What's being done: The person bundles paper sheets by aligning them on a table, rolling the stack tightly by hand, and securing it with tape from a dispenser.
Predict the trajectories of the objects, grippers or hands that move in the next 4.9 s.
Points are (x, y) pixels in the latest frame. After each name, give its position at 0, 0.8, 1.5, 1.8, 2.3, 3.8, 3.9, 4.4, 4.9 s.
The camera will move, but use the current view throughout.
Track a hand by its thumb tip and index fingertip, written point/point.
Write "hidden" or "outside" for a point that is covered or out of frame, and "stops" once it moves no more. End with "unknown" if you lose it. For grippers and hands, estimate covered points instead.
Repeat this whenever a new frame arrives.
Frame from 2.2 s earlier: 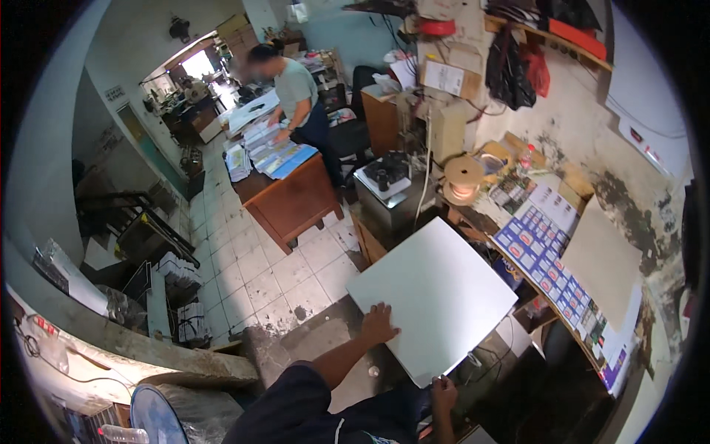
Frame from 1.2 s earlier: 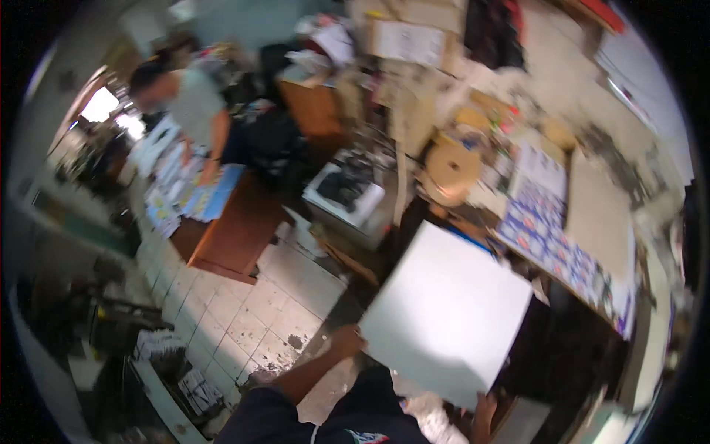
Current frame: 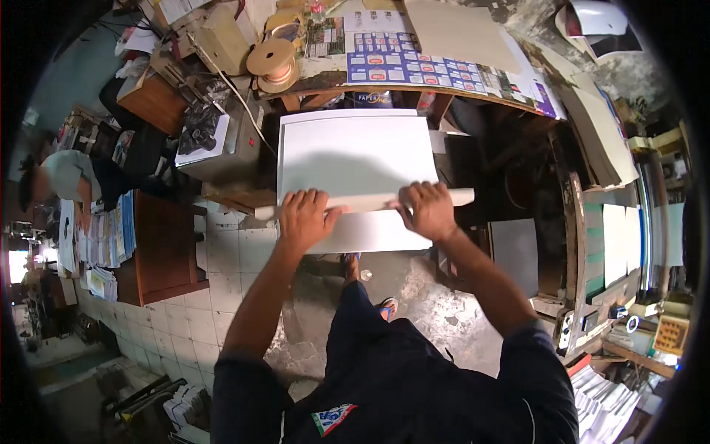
first batch of white, grey-backed paper sheets: (357, 178) (355, 190) (352, 162) (328, 119) (339, 192) (342, 174) (342, 183) stops
left hand: (342, 204)/(323, 201) (349, 236)/(330, 240) (344, 190)/(319, 204) (313, 102)/(274, 126) (306, 135)/(288, 145) (290, 145)/(284, 136) (289, 141)/(282, 139) (282, 276)/(272, 261) (272, 257)/(262, 255)
right hand: (394, 204)/(408, 196) (379, 237)/(400, 233) (377, 187)/(404, 191) (368, 92)/(406, 107) (386, 134)/(398, 133) (393, 141)/(393, 123) (395, 137)/(400, 126) (417, 268)/(426, 256) (424, 246)/(422, 245)

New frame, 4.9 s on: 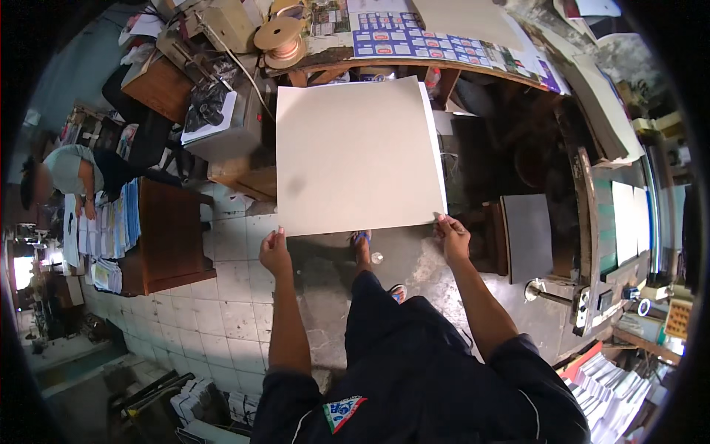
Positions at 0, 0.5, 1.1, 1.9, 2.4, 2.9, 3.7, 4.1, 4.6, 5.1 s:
first batch of white, grey-backed paper sheets: (355, 158) (355, 147) (356, 139) (378, 172) (442, 133) (557, 43) outside (463, 14) stops
left hand: (285, 230)/(274, 229) (353, 210)/(348, 199) (360, 209)/(343, 210) (315, 263)/(316, 269) (330, 234)/(337, 229) outside outside (418, 17)/(405, 20) (431, 40)/(417, 15) (446, 62)/(426, 34)
right hand: (441, 216)/(438, 216) (400, 212)/(417, 184) (378, 210)/(388, 204) (468, 220)/(466, 222) (541, 145)/(534, 168) (634, 93)/(617, 92) (573, 8)/(561, 8) (516, 36)/(521, 47) (516, 65)/(521, 46) (524, 94)/(537, 81)

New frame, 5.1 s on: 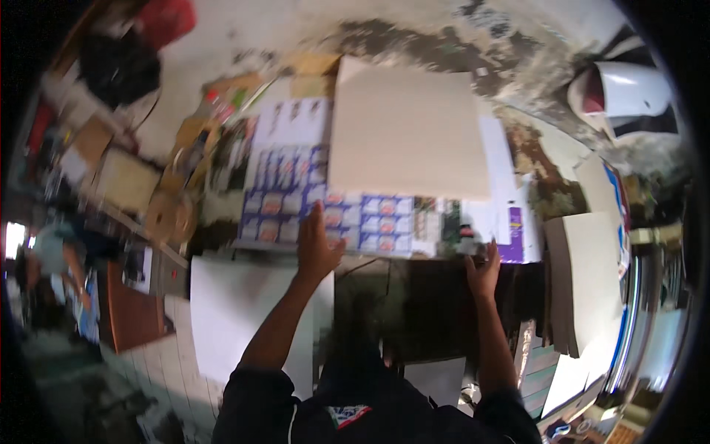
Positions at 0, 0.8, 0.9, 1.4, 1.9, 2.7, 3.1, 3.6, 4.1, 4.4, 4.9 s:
second batch of white, grey-backed paper sheets: (255, 322) (255, 322) (250, 314) (267, 320) (265, 321) (270, 315) (267, 313) (268, 337) (240, 338) (250, 313) (253, 323)
left hand: (344, 242)/(318, 205) (218, 365)/(200, 361) (209, 358)/(196, 354) (219, 363)/(219, 358) (225, 371)/(216, 367) (220, 356)/(215, 349) (219, 363)/(205, 353) (251, 395)/(247, 388) (225, 377)/(211, 366) (226, 326)/(215, 320) (247, 362)/(234, 358)
right hand: (465, 260)/(492, 240) (331, 384)/(341, 372) (316, 383)/(328, 370) (317, 381)/(322, 375) (330, 386)/(342, 382) (318, 383)/(325, 382) (317, 370)/(328, 370) (329, 384)/(343, 381) (254, 385)/(268, 379) (244, 331)/(274, 327) (263, 366)/(283, 366)

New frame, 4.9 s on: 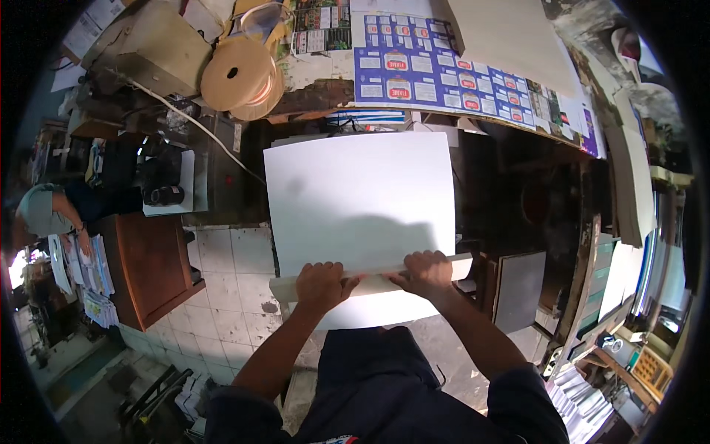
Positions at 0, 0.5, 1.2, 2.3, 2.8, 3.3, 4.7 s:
second batch of white, grey-backed paper sheets: (362, 220) (361, 224) (361, 212) (338, 276) (350, 253) (348, 243) (351, 253)
left hand: (362, 277)/(335, 277) (362, 289)/(338, 291) (361, 260)/(336, 219) (316, 214)/(263, 234) (284, 194)/(270, 199) (279, 194)/(278, 185) (299, 338)/(280, 315)
right hand: (387, 275)/(414, 268) (387, 290)/(409, 281) (381, 258)/(403, 210) (366, 207)/(426, 213) (422, 187)/(429, 177) (419, 184)/(415, 168) (425, 325)/(438, 298)

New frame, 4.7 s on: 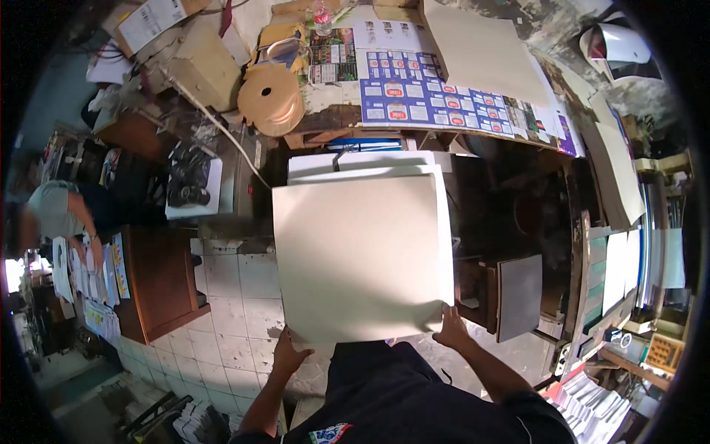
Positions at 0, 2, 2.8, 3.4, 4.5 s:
second batch of white, grey-backed paper sheets: (359, 261) (363, 250) (364, 256) (384, 260) (619, 166)
left hand: (310, 345)/(292, 322) (362, 320)/(347, 317) (302, 324)/(294, 322) (284, 306)/(284, 311) (559, 162)/(550, 156)
right hand: (433, 328)/(443, 301) (380, 317)/(391, 308) (444, 313)/(441, 309) (477, 294)/(467, 304) (666, 199)/(655, 177)

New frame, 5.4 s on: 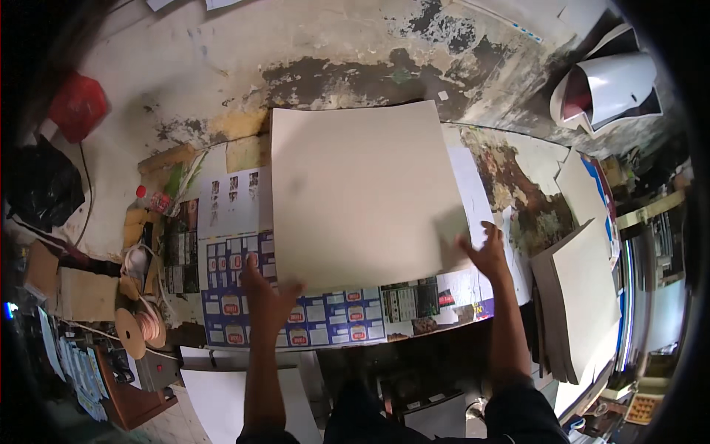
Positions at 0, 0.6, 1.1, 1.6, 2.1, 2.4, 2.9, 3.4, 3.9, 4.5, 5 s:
third batch of white paper sheets: (238, 408) (238, 408) (238, 408) (238, 408) (265, 413) (267, 410) (250, 422) (240, 418) (248, 415) (256, 419) (255, 430)
left hand: (290, 272)/(256, 250) (305, 274)/(274, 228) (277, 420)/(244, 417) outside (198, 404)/(186, 396) (212, 385)/(203, 380) (197, 381)/(194, 372) (198, 394)/(194, 381) (195, 380)/(193, 375) outside outside
right hand: (458, 245)/(485, 222) (449, 259)/(472, 211) (433, 397)/(443, 383) outside/(362, 437) (319, 369)/(325, 362) (322, 360)/(328, 353) (306, 405)/(301, 388) (259, 402)/(263, 382) (280, 378)/(288, 369) outside outside

